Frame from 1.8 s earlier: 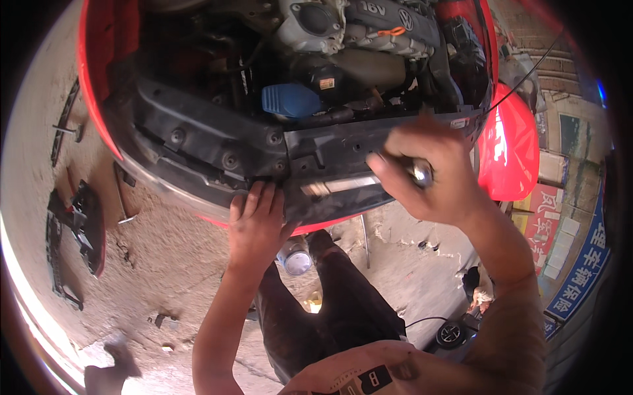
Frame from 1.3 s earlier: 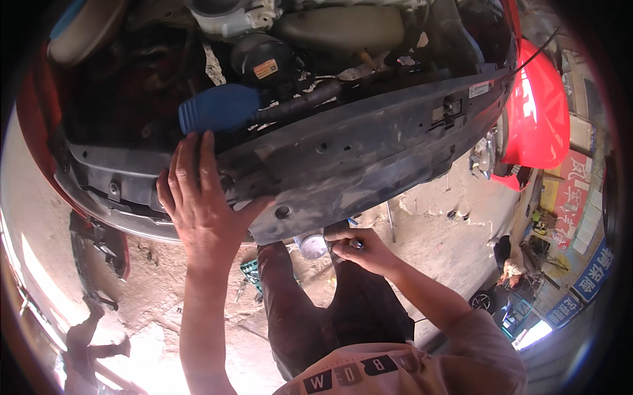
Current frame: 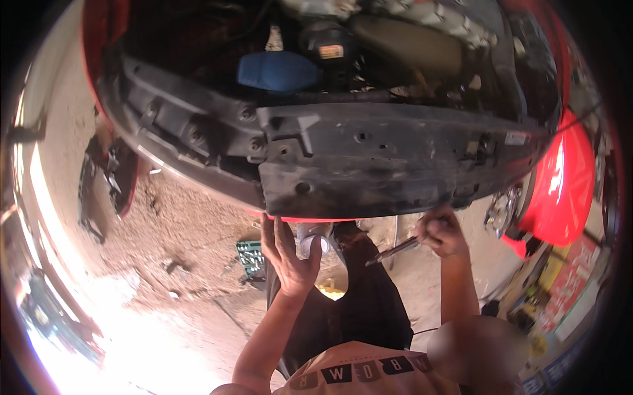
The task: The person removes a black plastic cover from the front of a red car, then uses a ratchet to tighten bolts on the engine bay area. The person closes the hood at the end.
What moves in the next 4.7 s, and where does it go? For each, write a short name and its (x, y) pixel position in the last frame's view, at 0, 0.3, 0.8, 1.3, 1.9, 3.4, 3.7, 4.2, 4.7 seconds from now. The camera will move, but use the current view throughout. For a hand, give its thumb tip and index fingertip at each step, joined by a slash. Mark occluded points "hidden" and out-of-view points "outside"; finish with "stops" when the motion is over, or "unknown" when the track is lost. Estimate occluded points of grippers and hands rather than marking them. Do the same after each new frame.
ratchet wrench with extension bar: (408, 244) (394, 156) (214, 90) (246, 73) (229, 82) (232, 71) (233, 63) (459, 162) (403, 234)
left hand: (317, 237)/(275, 216) (338, 231)/(290, 213) (347, 233)/(311, 216) (337, 222)/(315, 209) (315, 211)/(266, 205) (344, 175)/(276, 159) (347, 169)/(274, 110) (385, 150)/(364, 95) (379, 136)/(359, 91)
right hand: (434, 221)/(422, 221) (448, 190)/(403, 156) (254, 174)/(248, 108) (276, 135)/(248, 90) (272, 147)/(237, 84) (248, 130)/(242, 93) (243, 122)/(238, 86) (439, 196)/(450, 178) (415, 224)/(404, 232)

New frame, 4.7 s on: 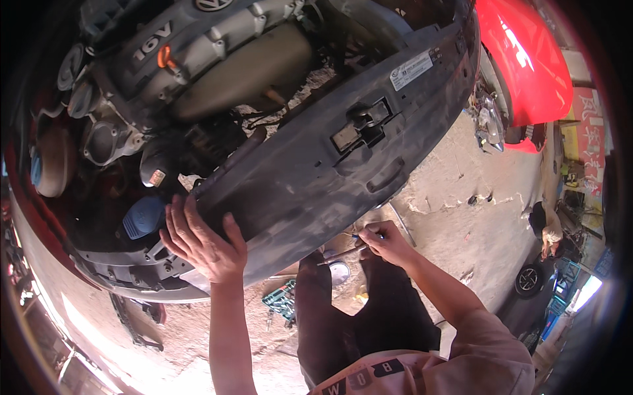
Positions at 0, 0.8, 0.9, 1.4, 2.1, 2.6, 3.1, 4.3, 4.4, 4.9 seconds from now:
ratchet wrench with extension bar: (353, 247) (343, 237) (338, 237) (334, 238) (418, 227) (432, 206) (459, 163) (450, 117) stops
left hand: (229, 212)/(186, 195) (234, 197)/(195, 179) (234, 197)/(195, 181) (306, 150)/(260, 125) (286, 117)/(235, 107) (285, 123)/(235, 111) (320, 125)/(277, 109) (444, 88)/(438, 65) (443, 88)/(438, 66) (443, 77)/(433, 73)
right hand: (359, 232)/(356, 243) (339, 219)/(339, 245) (332, 221)/(337, 244) (331, 221)/(336, 247) (423, 214)/(418, 226) (435, 195)/(431, 206) (459, 153)/(462, 167) (443, 105)/(437, 121) stops

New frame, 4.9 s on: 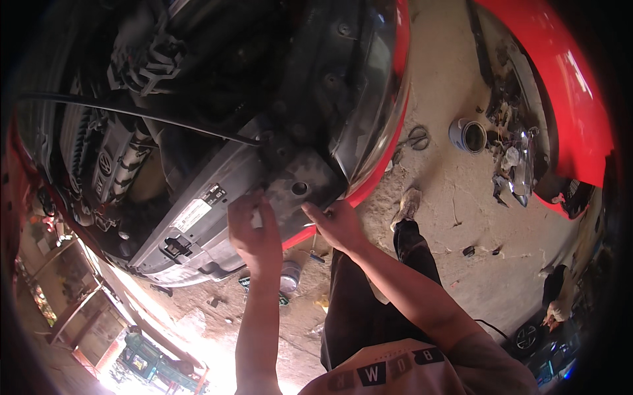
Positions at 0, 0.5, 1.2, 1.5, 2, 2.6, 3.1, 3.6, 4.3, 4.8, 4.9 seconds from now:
ratchet wrench with extension bar: (324, 213) (319, 217) (320, 217) (317, 216) (317, 215) (309, 220) (307, 223) (377, 238) (446, 221) (460, 221) (463, 218)
left hand: (265, 195)/(258, 188) (260, 179)/(276, 191) (255, 186)/(273, 196) (256, 182)/(273, 194) (254, 184)/(271, 194) (261, 160)/(212, 153) (248, 148)/(211, 147) (273, 172)/(228, 164) (314, 187)/(280, 159) (351, 192)/(302, 160) (354, 189)/(304, 161)
right hand: (303, 206)/(316, 218) (298, 208)/(315, 224) (299, 208)/(311, 217) (298, 210)/(312, 217) (300, 209)/(312, 214) (297, 206)/(318, 220) (293, 211)/(315, 227) (377, 224)/(384, 238) (448, 209)/(450, 220) (458, 208)/(464, 218) (462, 205)/(468, 216)

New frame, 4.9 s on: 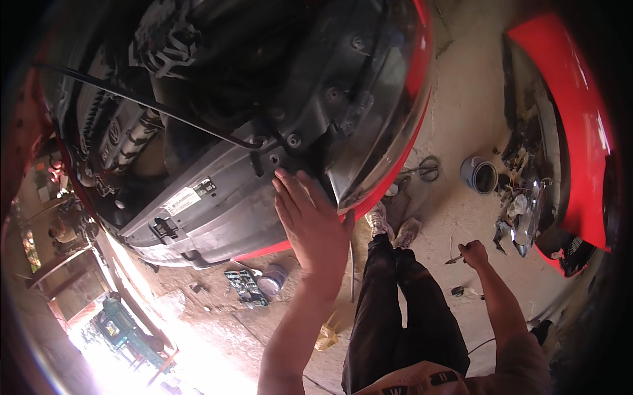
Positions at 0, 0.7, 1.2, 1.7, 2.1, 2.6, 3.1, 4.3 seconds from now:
ratchet wrench with extension bar: (458, 258) (418, 228) (451, 203) (488, 186) (489, 198) (458, 193) (475, 218) (448, 223)
left hand: (346, 209)/(299, 172) (353, 209)/(306, 178) (357, 199)/(296, 174) (339, 206)/(274, 186) (338, 212)/(272, 196) (344, 214)/(275, 193) (299, 269)/(240, 246) (338, 217)/(285, 190)
right hand: (459, 245)/(463, 257) (415, 215)/(426, 223) (448, 201)/(455, 206) (487, 181)/(491, 186) (489, 190)/(493, 196) (459, 183)/(464, 190) (477, 210)/(480, 220) (449, 213)/(452, 220)

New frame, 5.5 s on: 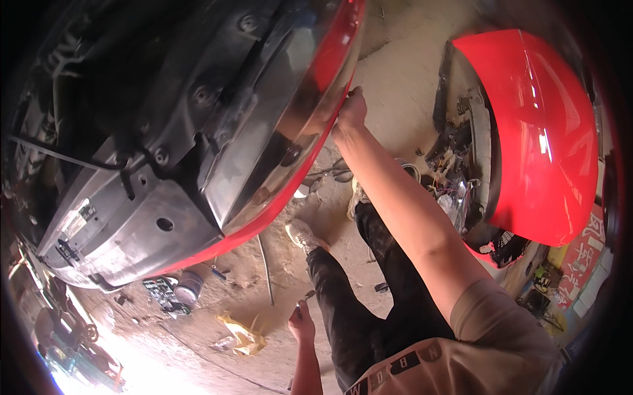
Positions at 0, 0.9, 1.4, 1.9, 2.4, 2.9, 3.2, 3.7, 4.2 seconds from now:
ratchet wrench with extension bar: (302, 304) (306, 285) (329, 274) (415, 259) (358, 252) (236, 306) (196, 307) (188, 290) (173, 294)
left hand: (302, 300)/(305, 307) (309, 290)/(308, 284) (320, 278)/(314, 268) (287, 165)/(222, 199) (273, 274)/(245, 259) (191, 324)/(184, 323) (187, 310)/(181, 308) (134, 290)/(131, 289) (93, 269)/(85, 267)
right hand: (359, 86)/(330, 87) (301, 285)/(302, 274) (329, 269)/(334, 267) (416, 254)/(419, 261) (364, 249)/(368, 253) (231, 302)/(238, 296) (195, 311)/(195, 302) (190, 301)/(187, 290) (174, 301)/(173, 291)

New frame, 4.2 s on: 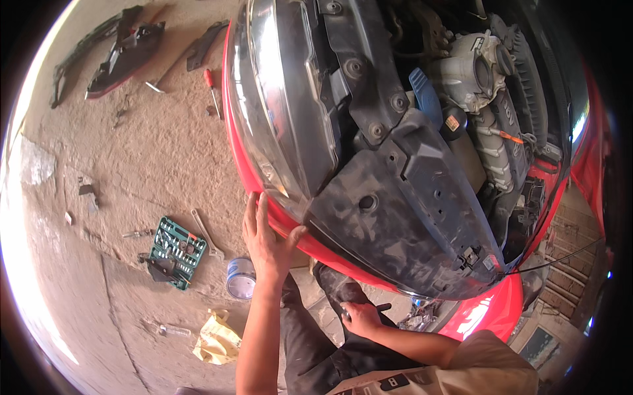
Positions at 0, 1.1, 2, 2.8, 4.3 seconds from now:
ratchet wrench with extension bar: (361, 311) (345, 324) (353, 322) (355, 328) (562, 232)
left hand: (306, 227)/(263, 194) (302, 229)/(248, 187) (272, 197)/(220, 167) (245, 263)/(230, 230) unknown
right hand: (343, 316)/(344, 306) (324, 326)/(327, 317) (334, 325)/(336, 317) (341, 324)/(342, 326) (573, 228)/(569, 227)

